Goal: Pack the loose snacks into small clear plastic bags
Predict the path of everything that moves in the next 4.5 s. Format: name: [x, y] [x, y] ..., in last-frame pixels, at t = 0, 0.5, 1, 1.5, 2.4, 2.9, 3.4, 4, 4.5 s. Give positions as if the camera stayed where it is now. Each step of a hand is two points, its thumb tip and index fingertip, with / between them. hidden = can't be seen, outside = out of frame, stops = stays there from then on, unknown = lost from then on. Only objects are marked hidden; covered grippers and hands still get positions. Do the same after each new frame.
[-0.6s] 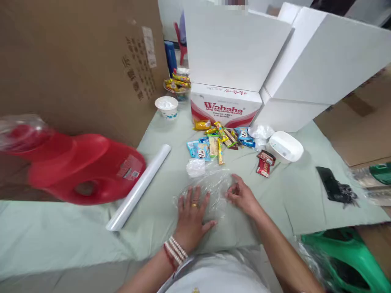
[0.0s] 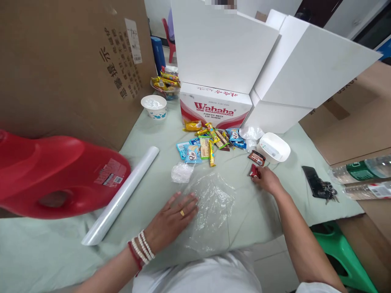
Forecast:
clear plastic bag: [209, 210] [209, 211] [209, 211] [209, 211] [198, 215] [210, 205] [214, 202] [205, 196] [203, 194]
red snack packet: [254, 172] [256, 161] [256, 160] [210, 200] [205, 207] [208, 206] [212, 206] [207, 200] [206, 201]
dark brown snack packet: [257, 158] [258, 156] [257, 157] [205, 197] [202, 200] [209, 195] [217, 197] [219, 198] [219, 200]
left hand: [189, 217]/[199, 212] [191, 224]/[194, 204] [192, 220]/[195, 203] [194, 221]/[195, 204] [171, 219]/[171, 202] [185, 232]/[205, 221] [197, 218]/[209, 206] [187, 196]/[182, 210] [188, 194]/[183, 177]
right hand: [253, 179]/[254, 170] [262, 162]/[255, 153] [252, 161]/[258, 160] [205, 211]/[205, 187] [204, 221]/[197, 191] [232, 225]/[229, 227] [237, 214]/[236, 219] [221, 190]/[224, 196] [208, 183]/[200, 174]

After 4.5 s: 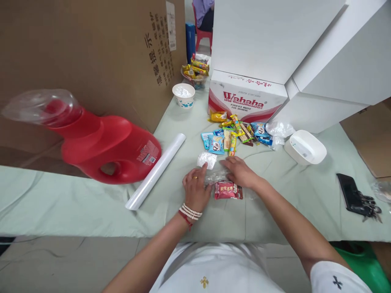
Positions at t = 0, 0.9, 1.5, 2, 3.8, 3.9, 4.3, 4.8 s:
clear plastic bag: [226, 183] [228, 178] [224, 175] [222, 175] [307, 148] stops
red snack packet: [226, 190] [224, 179] [222, 176] [222, 175] [307, 148] stops
white paper cup with blue pattern: [184, 95] [184, 95] [184, 95] [184, 95] [184, 98] [193, 116] [217, 173] [230, 179]
wad of folded plastic bags: [184, 91] [184, 91] [184, 91] [184, 91] [186, 98] [195, 115] [215, 171] hidden
left hand: [209, 181]/[206, 164] [225, 189]/[230, 189] [227, 187]/[230, 181] [219, 179]/[218, 177] unknown
right hand: [228, 174]/[222, 164] [229, 192]/[223, 197] [235, 181]/[231, 183] [229, 175]/[225, 174] [193, 111]/[192, 113] [201, 130]/[199, 131] [224, 192]/[210, 190] [228, 188]/[217, 177]

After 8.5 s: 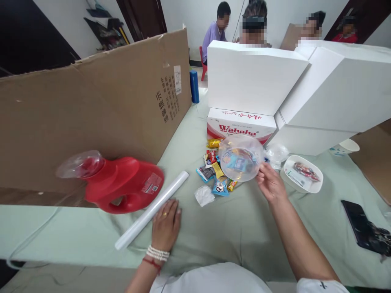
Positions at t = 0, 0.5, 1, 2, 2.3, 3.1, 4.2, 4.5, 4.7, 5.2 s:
clear plastic bowl: [241, 158] [290, 216] stops
clear plastic bag: hidden [273, 167] [273, 167] [214, 209] [230, 211] [223, 223] [226, 217] [230, 220] [244, 246] hidden
left hand: [179, 212]/[180, 202] [185, 181]/[184, 178] [169, 229]/[168, 227] [214, 212]/[210, 218] [212, 210]/[208, 217] [203, 204]/[201, 210] [224, 211]/[220, 217] [225, 214]/[222, 219] [229, 218]/[228, 223] [221, 224]/[220, 228]
right hand: [258, 166]/[260, 164] [311, 255]/[299, 239] [271, 167]/[271, 170] [235, 217]/[234, 216] [236, 212]/[237, 214] [258, 220]/[261, 224] [229, 210]/[228, 211] [235, 213]/[232, 211] [256, 253]/[260, 261] [325, 217]/[324, 215]

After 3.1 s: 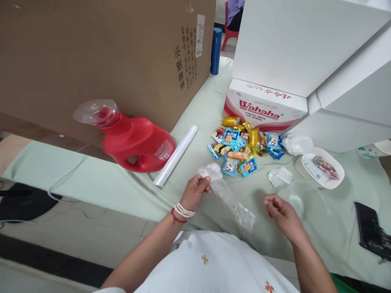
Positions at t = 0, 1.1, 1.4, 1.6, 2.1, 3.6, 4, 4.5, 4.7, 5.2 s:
clear plastic bag: [229, 198] [231, 194] [236, 196] [246, 221] hidden hidden hidden hidden hidden hidden
clear plastic bag: [280, 177] [280, 177] [280, 177] [280, 177] [280, 177] [236, 199] [237, 196] [233, 186] [225, 193] [220, 199]
left hand: [212, 177]/[208, 182] [231, 188]/[225, 192] [231, 190]/[226, 195] [235, 195]/[232, 199] [226, 199]/[224, 202] [232, 195]/[228, 196] [227, 195]/[224, 199] [216, 193]/[213, 196] [208, 190]/[204, 194] [211, 203]/[206, 201]
right hand: [263, 202]/[265, 206] [236, 188]/[233, 189] [242, 191]/[238, 189] [256, 229]/[258, 236] [339, 213]/[336, 211] [246, 190]/[249, 197] [244, 195]/[245, 193] [249, 187]/[255, 174] [248, 185]/[245, 182] [232, 189]/[225, 189]

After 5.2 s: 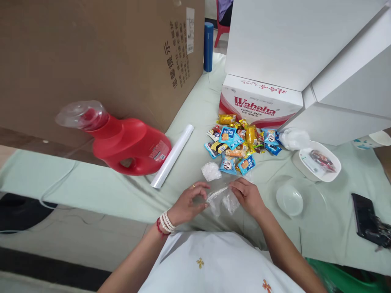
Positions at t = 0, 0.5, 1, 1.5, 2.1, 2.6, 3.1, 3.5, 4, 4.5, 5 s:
clear plastic bag: [219, 198] [239, 204] [232, 205] [233, 203] [221, 199] [220, 199] [217, 192] [218, 193] [211, 184] [204, 182] [209, 195]
small folded plastic bag: [231, 203] [231, 203] [231, 203] [231, 203] [231, 203] [231, 203] [231, 203] [231, 203] [231, 203] [261, 177] [261, 183]
left hand: [210, 203]/[205, 201] [218, 178]/[213, 184] [232, 185]/[226, 190] [229, 186]/[227, 188] [209, 178]/[208, 190] [210, 183]/[221, 183] [201, 181]/[211, 182] [208, 188]/[216, 184] [183, 172]/[191, 177] [186, 186]/[194, 176] [177, 198]/[178, 191]
right hand: [231, 188]/[224, 187] [246, 201]/[238, 198] [248, 205]/[240, 202] [240, 186]/[238, 186] [249, 194]/[247, 191] [231, 192]/[226, 185] [244, 187]/[246, 187] [224, 176]/[226, 179] [242, 197]/[243, 188] [257, 186]/[255, 182] [238, 185]/[241, 186]

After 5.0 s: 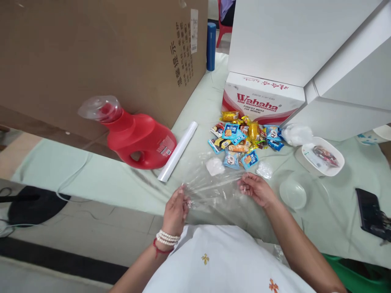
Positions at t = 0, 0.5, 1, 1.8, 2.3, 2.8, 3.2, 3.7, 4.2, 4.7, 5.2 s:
clear plastic bag: [214, 187] [236, 196] [243, 196] [242, 198] [243, 200] [240, 201] [233, 201] [231, 191] [231, 182] [226, 185] [234, 186]
blue cracker packet: [231, 130] [231, 130] [230, 131] [248, 162] [256, 174] [248, 195] [230, 187] [230, 187] [229, 184] [226, 184] [233, 185]
blue cracker packet: [249, 160] [249, 160] [249, 163] [250, 166] [258, 181] [252, 198] [233, 190] [239, 190] stops
left hand: [184, 189]/[184, 184] [219, 192]/[226, 190] [227, 217]/[229, 194] [219, 200]/[222, 187] [227, 207]/[224, 183] [217, 197]/[219, 180] [211, 196]/[213, 179] [205, 192]/[210, 194] [213, 176]/[206, 165] [206, 179]/[207, 173] [230, 192]/[235, 185]
right hand: [242, 178]/[245, 180] [254, 182]/[257, 182] [229, 133]/[240, 128] [255, 163]/[247, 155] [257, 177]/[254, 174] [253, 194]/[250, 191] [241, 189]/[233, 178] [255, 204]/[249, 203] [235, 169]/[239, 156] [233, 194]/[221, 188] [248, 190]/[244, 183]

